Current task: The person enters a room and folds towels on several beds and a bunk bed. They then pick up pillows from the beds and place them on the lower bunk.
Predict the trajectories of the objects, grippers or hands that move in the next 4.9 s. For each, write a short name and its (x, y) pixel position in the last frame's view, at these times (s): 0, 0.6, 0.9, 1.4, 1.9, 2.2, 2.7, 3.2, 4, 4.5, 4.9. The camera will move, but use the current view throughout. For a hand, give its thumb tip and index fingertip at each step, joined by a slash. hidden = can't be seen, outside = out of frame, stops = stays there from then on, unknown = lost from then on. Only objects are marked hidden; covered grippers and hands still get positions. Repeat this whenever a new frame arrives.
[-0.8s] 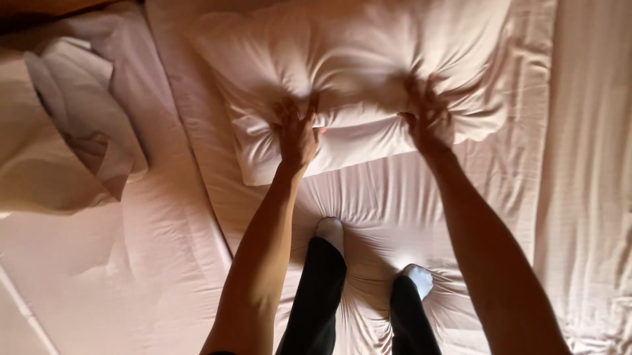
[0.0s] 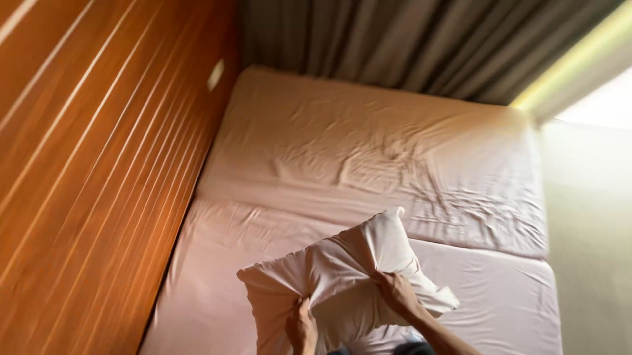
pale pink pillow: (341, 284) outside outside outside outside outside outside outside outside hidden hidden
left hand: (305, 304)/(306, 295) (578, 328)/(586, 321) outside outside outside outside outside outside outside outside outside
right hand: (379, 283)/(373, 274) outside outside outside outside outside outside outside outside outside outside

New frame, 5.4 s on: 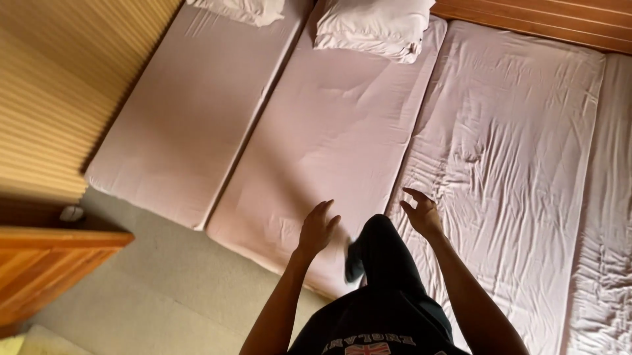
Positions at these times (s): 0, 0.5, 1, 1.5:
left hand: (339, 216)/(331, 200) (352, 151)/(347, 135) (397, 235)/(400, 215) outside
right hand: (401, 201)/(405, 186) (393, 141)/(399, 129) (443, 249)/(453, 238) outside

